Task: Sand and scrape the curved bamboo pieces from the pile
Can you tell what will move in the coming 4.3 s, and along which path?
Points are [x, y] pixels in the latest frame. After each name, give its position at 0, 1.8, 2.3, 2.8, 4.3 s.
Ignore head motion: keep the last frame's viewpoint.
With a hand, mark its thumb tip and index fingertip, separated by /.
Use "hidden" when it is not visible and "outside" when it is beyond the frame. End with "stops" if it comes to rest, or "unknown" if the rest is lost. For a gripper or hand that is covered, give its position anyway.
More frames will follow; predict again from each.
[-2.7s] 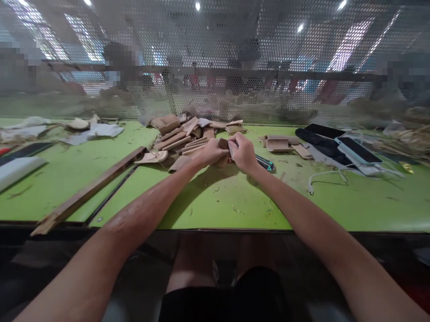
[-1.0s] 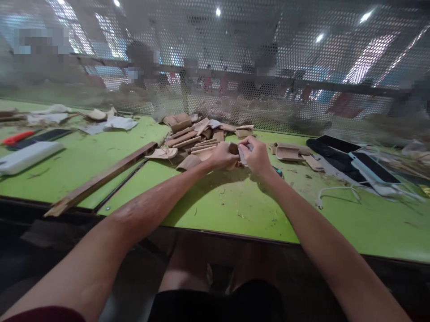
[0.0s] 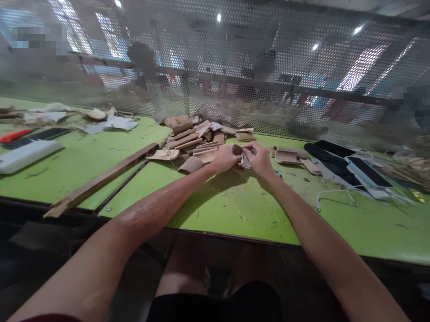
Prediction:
right hand: [243, 150]/[241, 150] [242, 149]/[239, 149] [243, 149]/[240, 148] [243, 151]/[245, 141] [240, 152]/[245, 148]

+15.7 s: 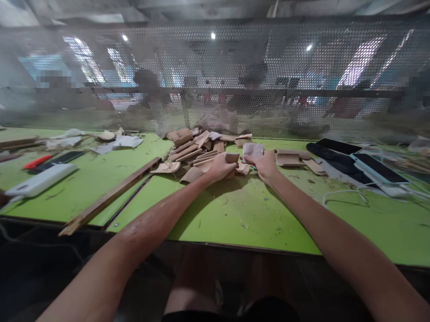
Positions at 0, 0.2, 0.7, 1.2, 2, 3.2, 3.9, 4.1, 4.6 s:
small pale gray sandpaper sheet: [253, 152] [254, 152] [253, 151] [247, 153] [248, 154] [243, 159] [245, 155] [243, 156] [245, 153]
left hand: [236, 165]/[238, 166] [237, 165]/[238, 166] [237, 166]/[238, 166] [236, 166]/[238, 165] [236, 167]/[238, 165] [238, 165]/[238, 167] [239, 167]/[239, 169] [239, 169]/[239, 171] [240, 154]/[235, 165]
right hand: [240, 154]/[247, 151] [241, 153]/[248, 151] [240, 153]/[247, 151] [240, 158]/[242, 155] [245, 158]/[250, 159] [237, 158]/[240, 162] [238, 155]/[248, 160] [239, 155]/[249, 159] [241, 149]/[239, 151]

